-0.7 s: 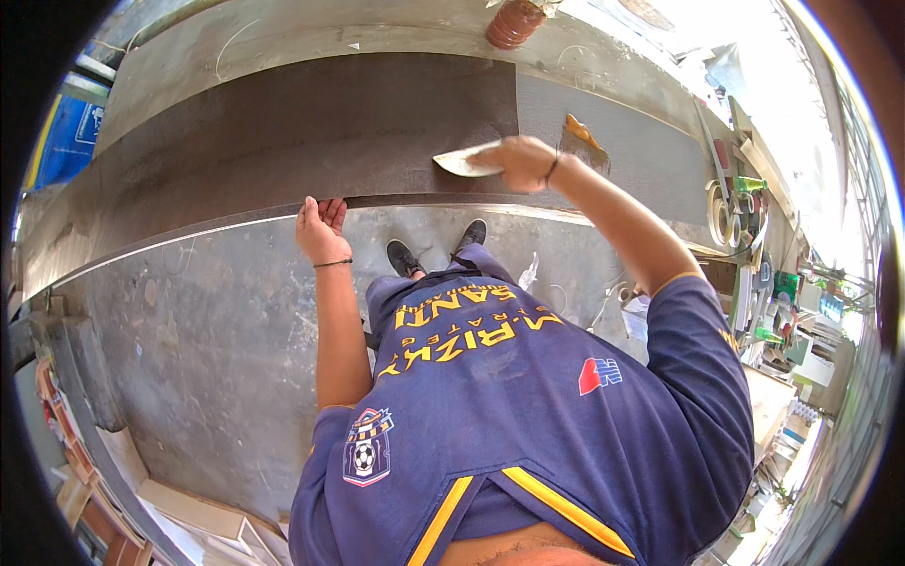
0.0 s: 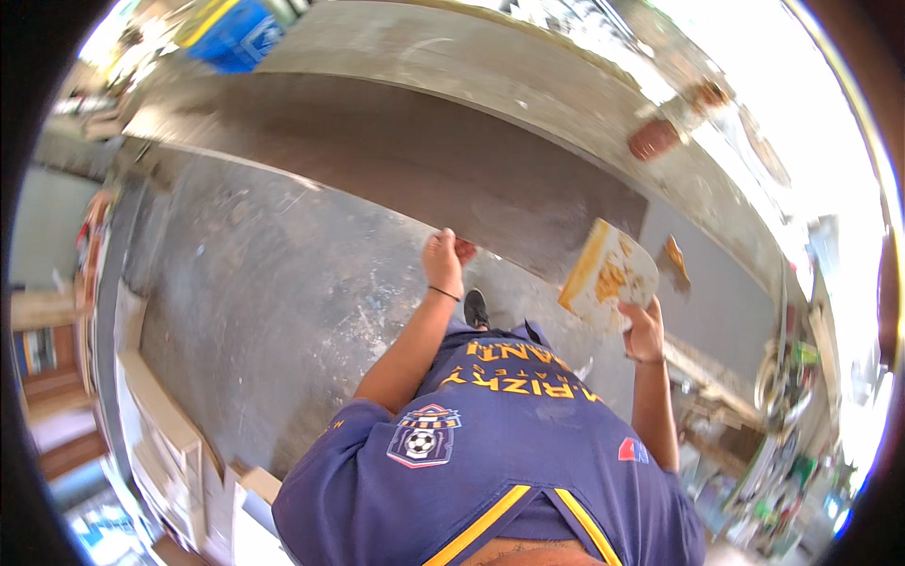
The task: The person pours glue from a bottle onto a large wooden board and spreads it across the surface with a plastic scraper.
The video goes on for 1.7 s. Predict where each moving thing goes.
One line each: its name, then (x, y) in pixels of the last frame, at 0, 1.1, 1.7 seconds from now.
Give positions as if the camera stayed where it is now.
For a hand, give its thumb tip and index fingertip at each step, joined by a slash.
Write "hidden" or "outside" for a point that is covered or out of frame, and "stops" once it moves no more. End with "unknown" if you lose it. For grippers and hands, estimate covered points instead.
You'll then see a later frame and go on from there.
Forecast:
long dark brown board: (403, 158) (370, 149) (397, 195)
white glue-stained plastic scraper: (609, 275) (479, 270) (490, 308)
left hand: (448, 229)/(455, 234) (315, 178)/(327, 175) (235, 193)/(276, 172)
right hand: (621, 306)/(617, 278) (495, 289)/(491, 268) (496, 330)/(500, 307)

